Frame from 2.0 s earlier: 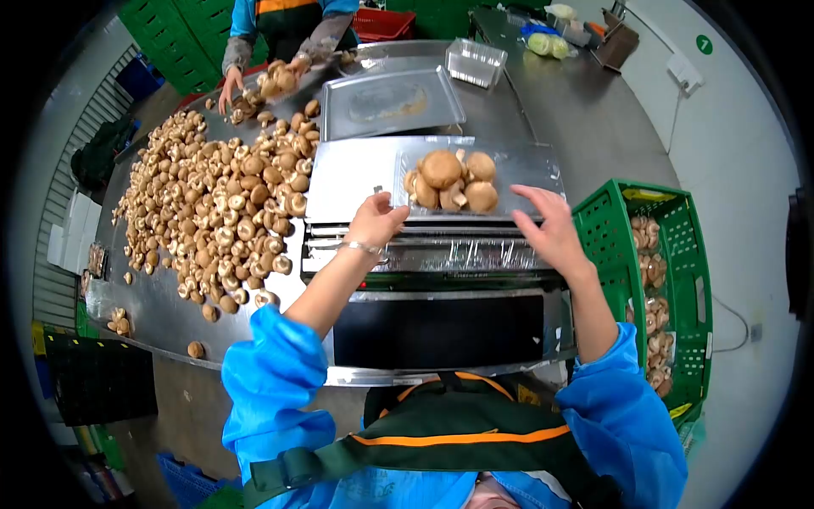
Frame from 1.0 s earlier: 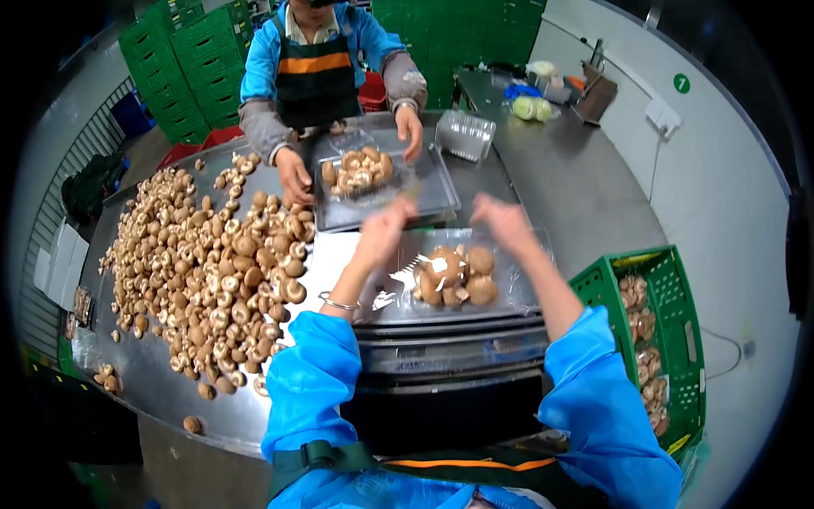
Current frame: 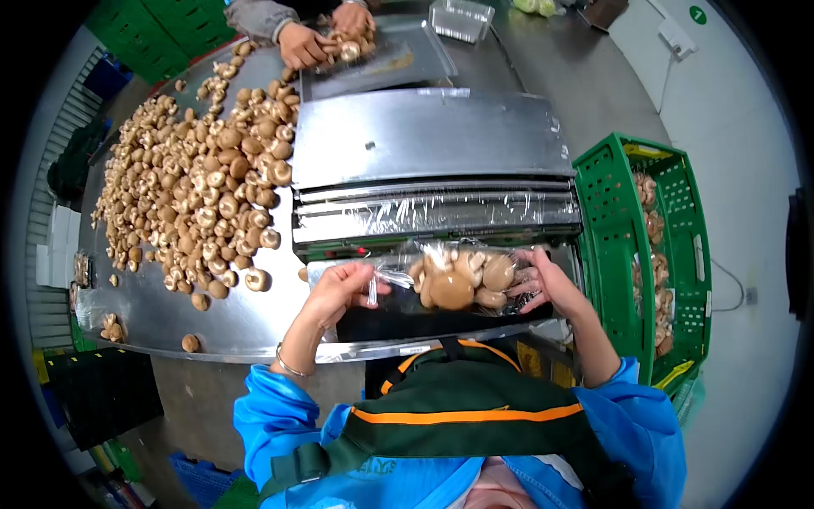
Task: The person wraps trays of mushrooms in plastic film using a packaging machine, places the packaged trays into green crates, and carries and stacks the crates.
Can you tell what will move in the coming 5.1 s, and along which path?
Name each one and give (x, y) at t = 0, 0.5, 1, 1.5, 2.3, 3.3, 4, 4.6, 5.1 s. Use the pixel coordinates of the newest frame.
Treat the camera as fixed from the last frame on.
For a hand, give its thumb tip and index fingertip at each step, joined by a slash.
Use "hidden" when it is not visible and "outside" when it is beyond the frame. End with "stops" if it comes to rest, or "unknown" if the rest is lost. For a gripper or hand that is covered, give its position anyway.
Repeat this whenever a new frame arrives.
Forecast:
clear tray of mushrooms: (460, 277) (454, 363) (546, 312) (643, 330) (662, 335) stops
clear tray of mushrooms: (346, 47) (346, 47) (346, 47) (346, 47) (406, 52) (454, 115) (459, 144) (457, 284) (446, 363)
clear plastic wrapping film: (452, 270) (453, 217) (453, 217) (453, 217) (453, 217) (472, 268) (460, 163) (450, 276) (444, 213)
left hand: (367, 267)/(378, 276) (374, 353)/(375, 353) (490, 283)/(509, 283) (371, 85)/(354, 73) (354, 57)/(353, 59) (298, 290)/(301, 311) (412, 89)/(429, 119) (377, 276)/(387, 285) (372, 353)/(380, 359)
right hand: (532, 250)/(513, 258) (515, 338)/(510, 341) (605, 350)/(586, 302) (654, 338)/(645, 338) (692, 226)/(694, 217) (629, 242)/(632, 254) (507, 103)/(487, 127) (530, 261)/(511, 270) (511, 340)/(506, 336)

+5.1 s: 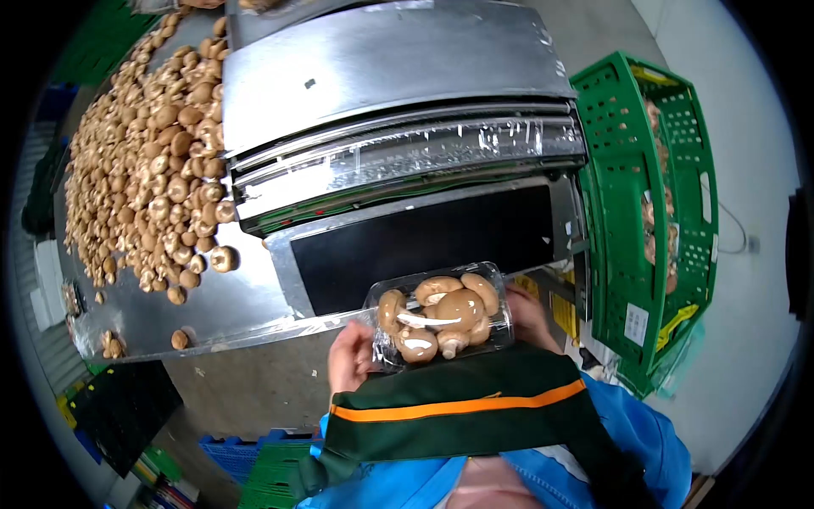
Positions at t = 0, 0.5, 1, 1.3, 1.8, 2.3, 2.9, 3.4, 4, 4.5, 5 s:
clear tray of mushrooms: (666, 274) (666, 274) (666, 274) (666, 274) (670, 282) (653, 338) (402, 471) (392, 457) (398, 453) stops
clear tray of mushrooms: (439, 317) (536, 278) (629, 307) (630, 303) (645, 301) (608, 334) (376, 450) (374, 436) stops
green folding crate: (649, 216) (649, 216) (649, 216) (649, 216) (661, 225) (655, 284) (442, 436) (413, 428) (441, 428) (429, 448) (429, 448)
left hand: (355, 323)/(364, 329) (560, 285)/(556, 260) (601, 228)/(604, 218) (615, 197)/(619, 191) (615, 61)/(607, 46) (655, 57)/(656, 49) (522, 414)/(529, 413) (477, 415)/(485, 419) (484, 412)/(493, 414) (567, 383)/(564, 383) (574, 467)/(574, 461)
right hand: (508, 288)/(503, 282) (669, 273)/(630, 238) (657, 279)/(652, 299) (642, 307)/(644, 306) (675, 324)/(676, 325) (630, 391)/(644, 384) (345, 484)/(347, 482) (335, 460)/(337, 461) (431, 467)/(425, 474) (488, 433)/(485, 442) (506, 462)/(505, 457)

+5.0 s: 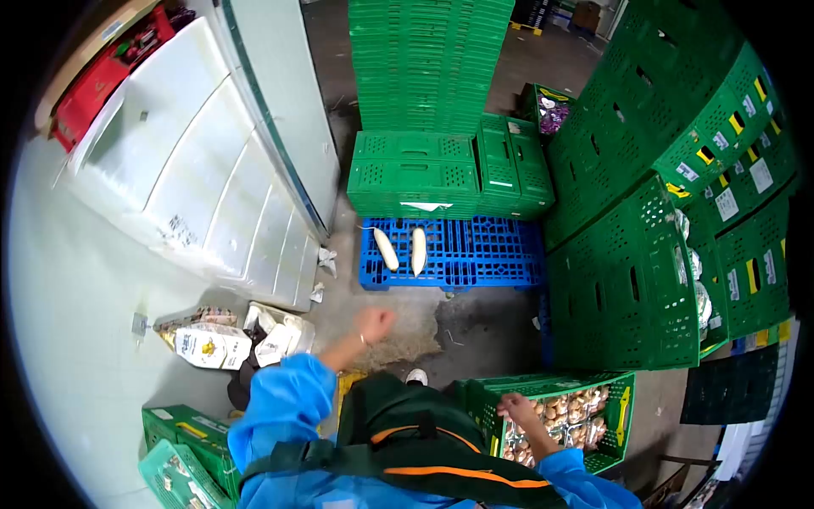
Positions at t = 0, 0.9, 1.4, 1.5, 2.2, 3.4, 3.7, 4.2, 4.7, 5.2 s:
green folding crate: (413, 163) (421, 172) (443, 190) (452, 208) outside outside outside outside hidden hidden
left hand: (395, 317)/(388, 321) (409, 169)/(414, 156) (426, 173)/(440, 161) (436, 184)/(454, 174) outside unknown
right hand: (503, 403)/(500, 404) (451, 356)/(445, 362) (453, 282)/(454, 285) (462, 248)/(469, 246) outside unknown

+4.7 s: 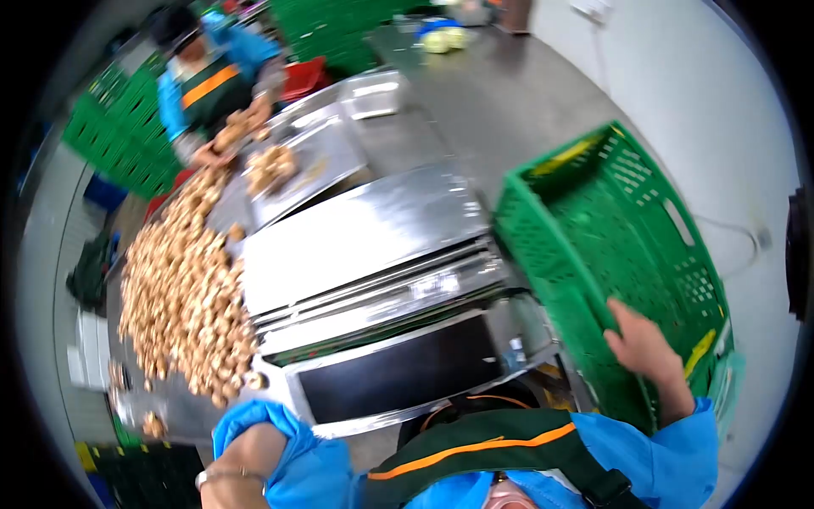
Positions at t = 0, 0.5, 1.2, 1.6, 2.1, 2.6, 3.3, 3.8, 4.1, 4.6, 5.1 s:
clear tray of mushrooms: (271, 169) (266, 171) (321, 230) (328, 247) (328, 247) (332, 246) (376, 383) (407, 425) (422, 432) (631, 226) (594, 200)
clear tray of mushrooms: (239, 130) (239, 130) (239, 130) (239, 130) (239, 130) (239, 130) (239, 130) (239, 130) (239, 130) (239, 130) (273, 177)
green folding crate: (617, 274) (612, 258) stops
clear plastic wrapping film: (394, 299) (394, 299) (394, 299) (384, 304) (377, 348) (379, 254) (397, 361) (413, 425) (384, 310) stops
right hand: (612, 332)/(614, 300) (291, 154)/(298, 152) (379, 226)/(381, 213) (438, 289)/(459, 283) (513, 263)/(522, 283) (352, 202)/(357, 211) (415, 345)/(415, 348) (509, 387)/(507, 378) (440, 415)/(437, 407) (653, 207)/(636, 203) (610, 187)/(599, 189)

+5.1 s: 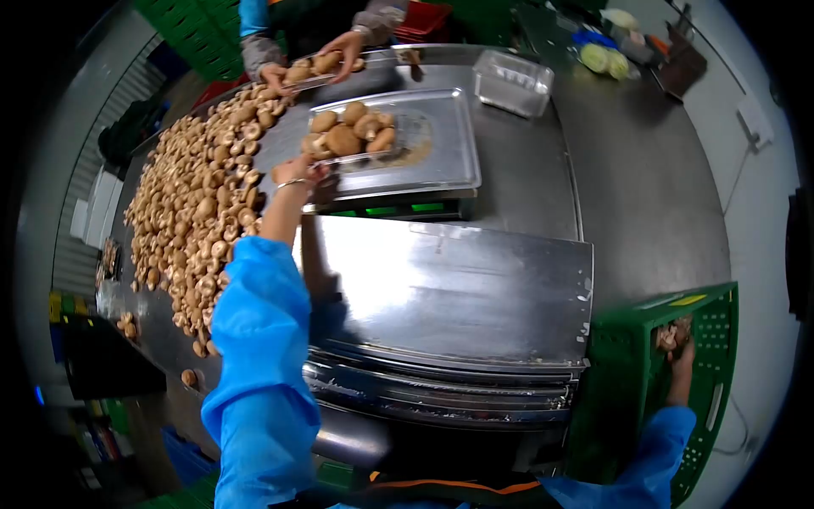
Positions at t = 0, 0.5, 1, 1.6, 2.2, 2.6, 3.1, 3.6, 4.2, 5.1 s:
clear tray of mushrooms: (350, 134) (366, 214) (393, 332) (393, 332) (395, 341) (387, 472) (392, 487) outside (666, 386) (671, 378)
clear tray of mushrooms: (318, 69) (318, 69) (318, 69) (318, 69) (318, 69) (318, 69) (318, 69) (318, 69) (359, 117) (383, 334)
clear plastic wrapping film: (425, 370) (425, 370) (418, 367) (373, 299) (416, 327) (393, 456) (383, 495) (409, 400) stops
left hand: (311, 152)/(309, 154) (298, 236)/(291, 240) (303, 391)/(283, 379) (137, 287)/(138, 325) (312, 314)/(361, 300) (297, 469)/(328, 452) (293, 451)/(303, 460) (412, 508)/(432, 503) (303, 141)/(307, 144) (331, 310)/(331, 309)
right hand: (690, 330)/(680, 323) (643, 385)/(661, 341) (505, 412)/(530, 414) (702, 375)/(675, 405) (466, 314)/(456, 323) (447, 477)/(443, 465) (506, 495)/(512, 487) outside (681, 390)/(675, 381) unknown

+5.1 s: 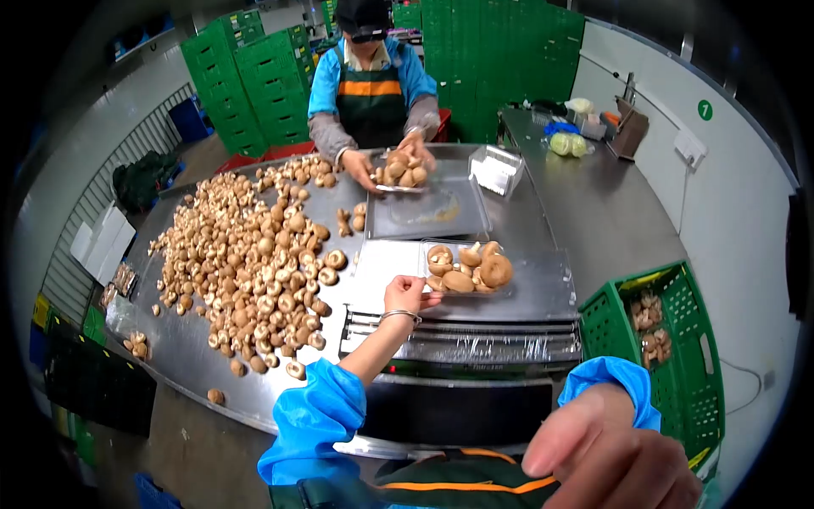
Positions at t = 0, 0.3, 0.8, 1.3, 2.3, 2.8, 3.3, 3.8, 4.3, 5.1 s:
clear tray of mushrooms: (467, 268) (469, 288) (469, 288) (479, 287) (460, 408) (444, 474) (627, 420) (667, 383) stops
clear tray of mushrooms: (399, 172) (399, 172) (399, 172) (399, 172) (399, 172) (399, 172) (399, 172) (399, 172) (487, 162) (478, 291)
clear plastic wrapping film: (464, 344) (464, 344) (460, 362) (473, 291) (452, 403) (473, 353) (473, 353) (473, 353) (473, 353) (470, 346)
left hand: (423, 277)/(419, 281) (402, 333)/(388, 315) (361, 362)/(346, 376) (441, 248)/(449, 252) (391, 384)/(398, 391) (410, 460)/(417, 464) (567, 397)/(573, 381) (369, 200)/(367, 205) (411, 201)/(405, 203) (394, 345)/(375, 332)
right hand: outside (567, 388)/(563, 381) (571, 370)/(580, 380) (495, 247)/(490, 250) (530, 393)/(513, 401) (478, 463)/(481, 455) (654, 402)/(653, 391) (689, 391)/(677, 393) (702, 371)/(702, 374) (558, 342)/(571, 342)

